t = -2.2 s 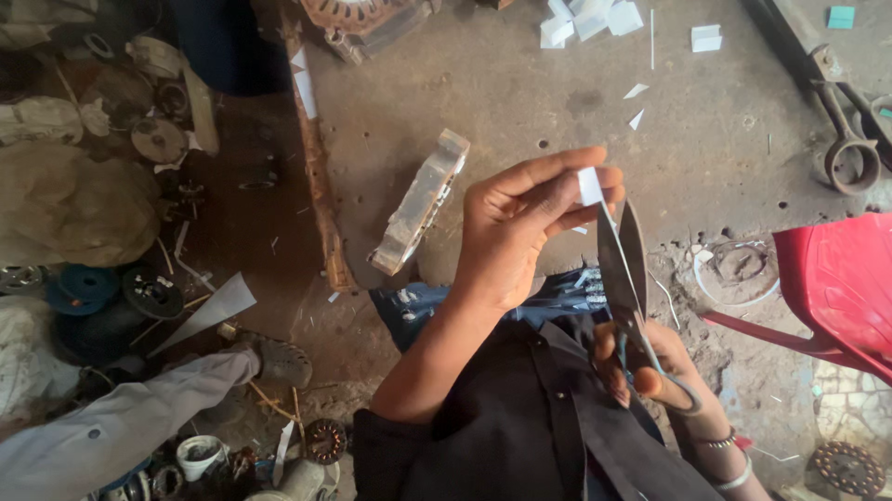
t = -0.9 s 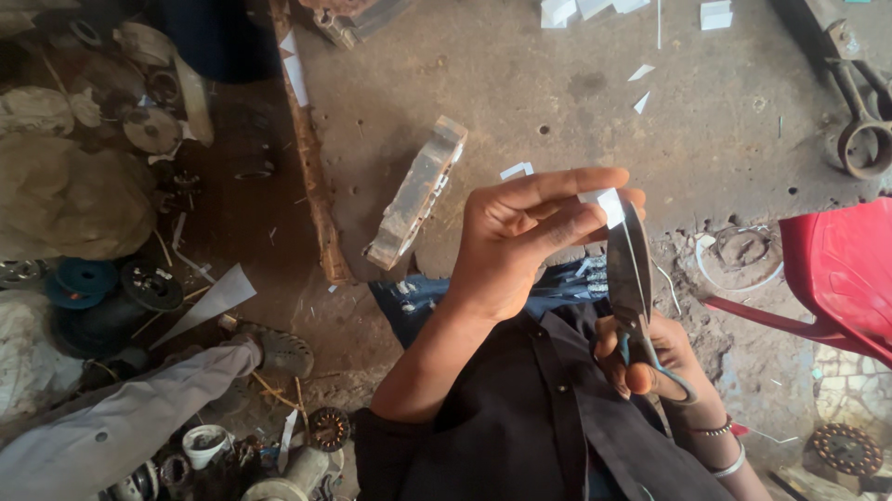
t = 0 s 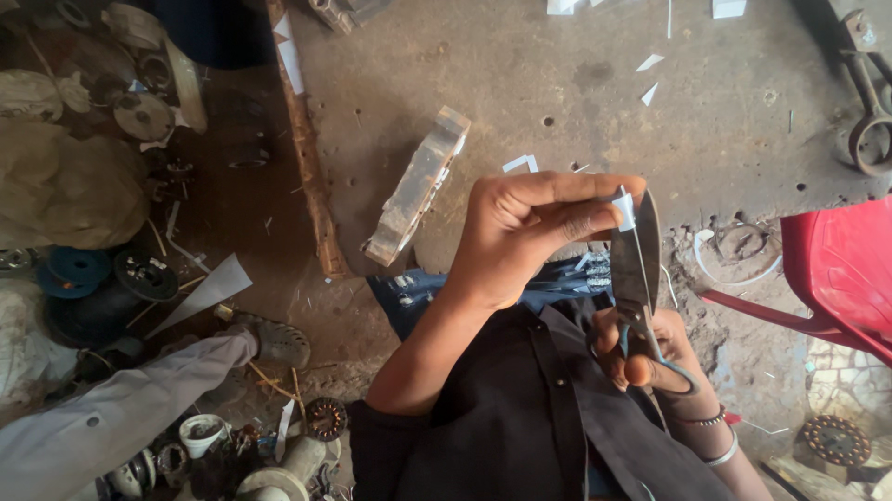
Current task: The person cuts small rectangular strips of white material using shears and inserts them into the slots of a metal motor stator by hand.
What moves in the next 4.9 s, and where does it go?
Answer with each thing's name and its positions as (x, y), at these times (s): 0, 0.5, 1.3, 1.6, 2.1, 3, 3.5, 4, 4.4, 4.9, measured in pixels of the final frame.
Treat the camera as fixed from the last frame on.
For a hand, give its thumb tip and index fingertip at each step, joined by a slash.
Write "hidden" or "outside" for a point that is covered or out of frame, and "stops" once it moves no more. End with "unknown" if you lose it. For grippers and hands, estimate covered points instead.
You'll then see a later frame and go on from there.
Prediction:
large shears with blue-grey handles: (637, 315) (643, 309) (632, 314) (632, 316) (637, 302) (625, 311) (633, 312) (646, 296) (814, 129) (751, 105)
small white insulation paper piece: (623, 212) (612, 196) (615, 197) (616, 204) (601, 185) (596, 186) (605, 194) (616, 185) (608, 208) (606, 253)
left hand: (602, 215)/(610, 197) (599, 206)/(613, 158) (595, 200)/(609, 184) (600, 212)/(605, 196) (599, 203)/(616, 167) (584, 191)/(590, 176) (595, 201)/(605, 192) (608, 194)/(629, 173) (588, 214)/(594, 214) (599, 265)/(599, 267)
right hand: (639, 373)/(607, 347) (616, 367)/(610, 339) (636, 368)/(601, 343) (637, 372)/(602, 346) (623, 367)/(615, 338) (630, 376)/(602, 343) (632, 373)/(616, 346) (624, 356)/(627, 327) (804, 233)/(830, 189) (762, 212)/(761, 183)

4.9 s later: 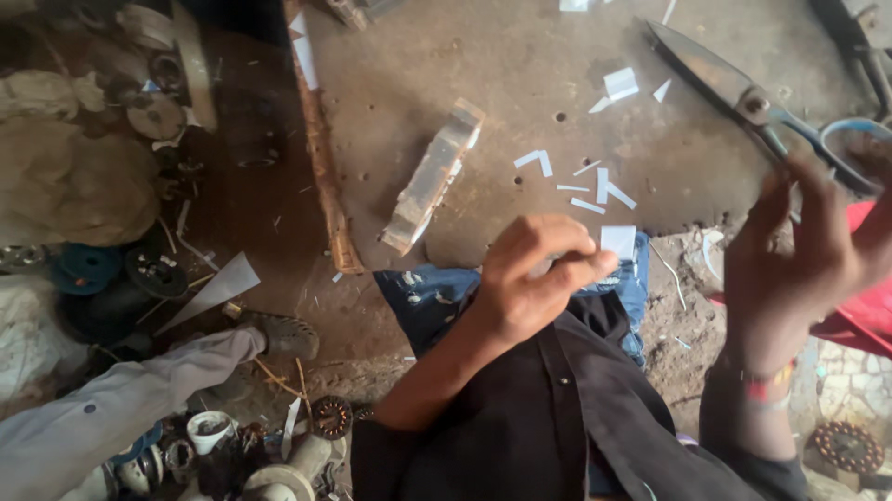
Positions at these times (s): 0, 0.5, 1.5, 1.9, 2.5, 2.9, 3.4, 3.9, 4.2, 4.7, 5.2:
large shears with blue-grey handles: (757, 106) (757, 106) (757, 106) (757, 106) (757, 106) (757, 106) (782, 102) (781, 172) (783, 214) (665, 303) (653, 310)
small white insulation paper piece: (617, 242) (571, 271) hidden hidden hidden hidden hidden hidden hidden hidden hidden
small white insulation paper piece: hidden hidden hidden hidden hidden hidden hidden hidden hidden (605, 159) (625, 188)
left hand: (609, 255)/(611, 256) (562, 279)/(565, 260) (379, 245)/(372, 203) (398, 241)/(408, 190) (387, 248)/(396, 191) (433, 206)/(400, 190) (509, 289)/(496, 306) (633, 18)/outside (645, 47)/(669, 2) (589, 158)/(606, 133) (602, 183)/(623, 167)
right hand: (773, 204)/(772, 175) (597, 274)/(588, 267) (463, 214)/(461, 207) (463, 210)/(454, 200) (449, 208)/(458, 194) (470, 217)/(475, 213) (844, 193)/(848, 161) (762, 270)/(806, 230) (725, 295)/(772, 237) (706, 380)/(629, 348) (674, 380)/(628, 352)

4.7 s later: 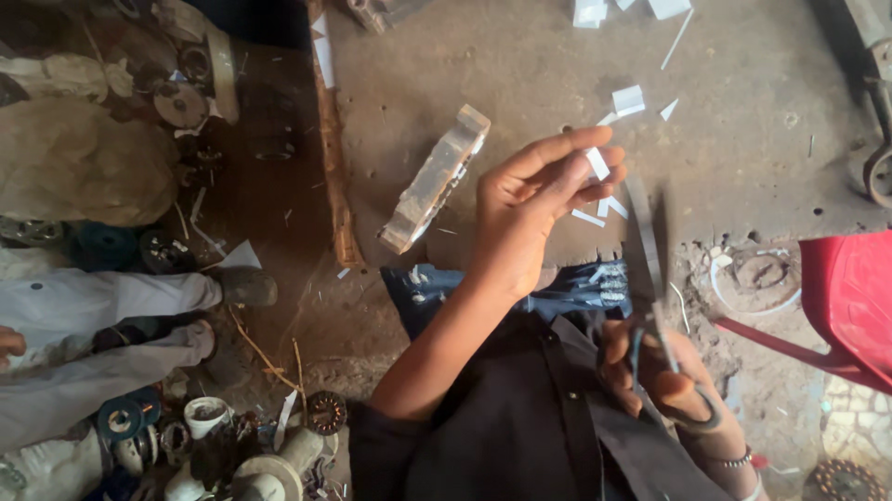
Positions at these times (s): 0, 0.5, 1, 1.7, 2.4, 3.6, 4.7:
large shears with blue-grey handles: (651, 309) (639, 315) (642, 320) (642, 309) (643, 306) (634, 310) (808, 184)
small white insulation paper piece: (596, 163) (612, 191) (621, 210) (626, 197) (639, 197) (619, 201) (598, 188)
left hand: (580, 161)/(598, 137) (591, 185)/(612, 171) (608, 212)/(616, 198) (616, 199)/(628, 176) (626, 201)/(641, 182) (605, 200)/(619, 182) (588, 190)/(599, 174)
right hand: (686, 386)/(614, 353) (655, 385)/(614, 357) (650, 386)/(615, 358) (638, 377)/(614, 351) (632, 369)/(617, 352) (631, 375)/(608, 354) (760, 269)/(813, 231)

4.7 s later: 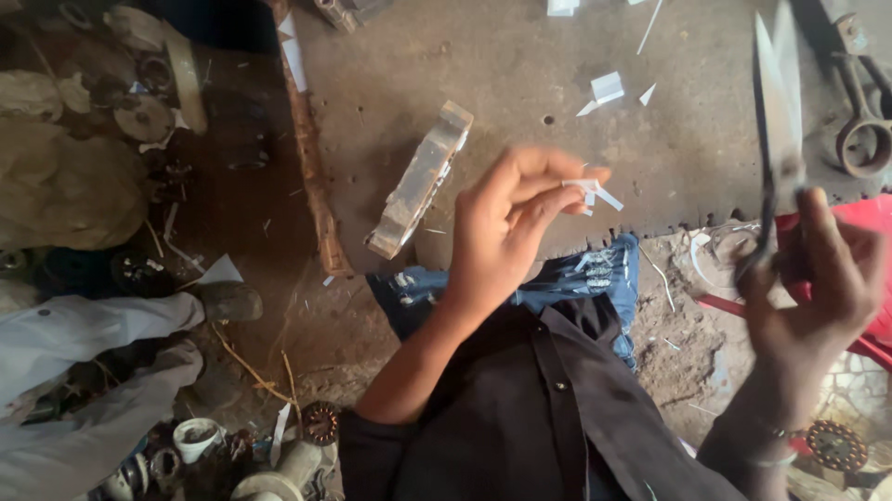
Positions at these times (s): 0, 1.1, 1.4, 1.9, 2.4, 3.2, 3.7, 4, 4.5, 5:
large shears with blue-grey handles: (783, 170) (763, 143) (763, 143) (763, 143) (763, 143) (763, 143) (763, 143) (763, 143) (763, 143) (807, 139)
metal motor stator: (420, 181) (420, 181) (420, 181) (409, 179) (412, 184) (410, 215) (422, 158) (429, 144) (432, 177) (432, 177)
small white insulation paper piece: (580, 186) (554, 290) (524, 275) (505, 239) (444, 216) hidden hidden hidden hidden hidden
small white insulation paper piece: hidden hidden hidden hidden hidden hidden hidden hidden (539, 28) (562, 41)
left hand: (570, 189)/(579, 172) (552, 316)/(547, 289) (519, 287)/(506, 274) (399, 227)/(404, 197) (403, 250)/(396, 161) (389, 289)/(399, 173) (446, 182)/(439, 173) (448, 169)/(430, 168) (424, 203)/(363, 193) (579, 98)/(575, 44)
right hand: (742, 254)/(790, 214) (575, 285)/(574, 278) (531, 291)/(537, 267) (512, 247)/(514, 224) (460, 217)/(458, 212) (471, 210)/(473, 210) (528, 217)/(520, 210) (618, 70)/(612, 32) (739, 123)/(715, 100) (792, 247)/(807, 220)

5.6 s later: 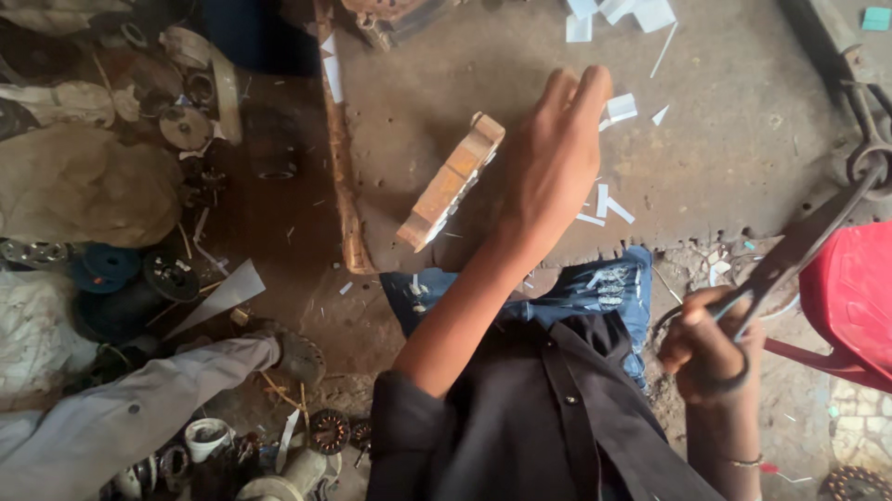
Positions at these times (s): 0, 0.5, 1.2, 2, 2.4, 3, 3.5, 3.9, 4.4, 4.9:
large shears with blue-grey handles: (775, 264) (632, 307) (642, 324) (638, 314) (637, 317) (646, 323) (620, 309) (632, 312) (635, 312) (724, 286)
small white insulation paper piece: (587, 117) (605, 169) (625, 217) (625, 200) (625, 200) (598, 183) (597, 177) (622, 194) (648, 204) (642, 201)
left hand: (600, 105)/(601, 89) (585, 171)/(605, 151) (614, 227)/(623, 207) (619, 210)/(630, 187) (614, 208)/(624, 185) (603, 191)/(605, 164) (591, 182)/(602, 163) (603, 197)/(619, 175) (629, 207)/(641, 193) (629, 200)/(646, 185)
right hand: (693, 312)/(700, 298) (653, 378)/(595, 343) (644, 389)/(608, 365) (627, 380)/(602, 354) (616, 379)/(609, 363) (611, 381)/(609, 356) (622, 384)/(592, 360) (623, 378)/(600, 358) (602, 371)/(597, 354) (671, 353)/(659, 303)

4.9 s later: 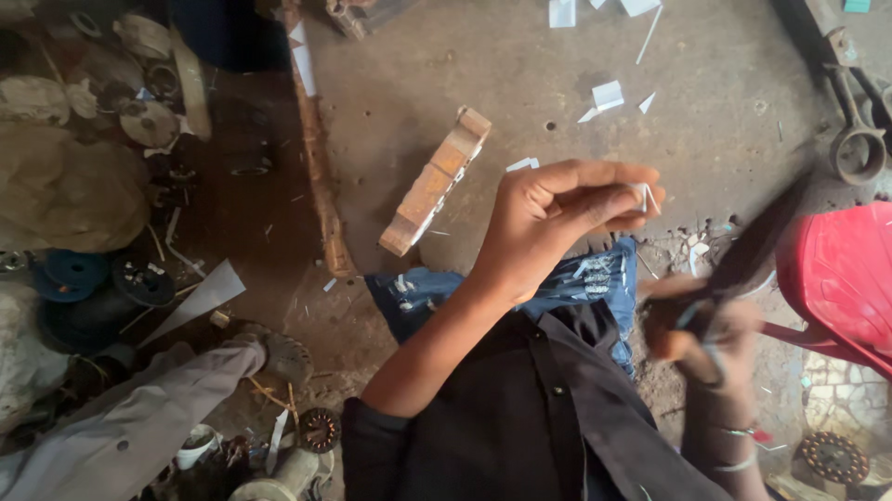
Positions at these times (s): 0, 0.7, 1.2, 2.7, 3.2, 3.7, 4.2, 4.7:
large shears with blue-grey handles: (725, 281) (637, 304) (630, 316) (764, 147) (765, 134) stops
small white insulation paper piece: (643, 196) (618, 185) (591, 197) (574, 240) (581, 272) (566, 281) (495, 238) hidden
left hand: (627, 194)/(644, 178) (597, 187)/(609, 178) (576, 184)/(582, 193) (573, 254)/(558, 259) (576, 308)/(558, 284) (552, 323)/(551, 300) (447, 301)/(439, 276) (362, 269)/(388, 166)
right hand: (669, 346)/(654, 294) (647, 374)/(601, 358) (652, 380)/(603, 366) (770, 231)/(790, 144) (591, 278)/(594, 275) (592, 294)/(584, 282) (506, 246)/(512, 233) (488, 201)/(484, 195)

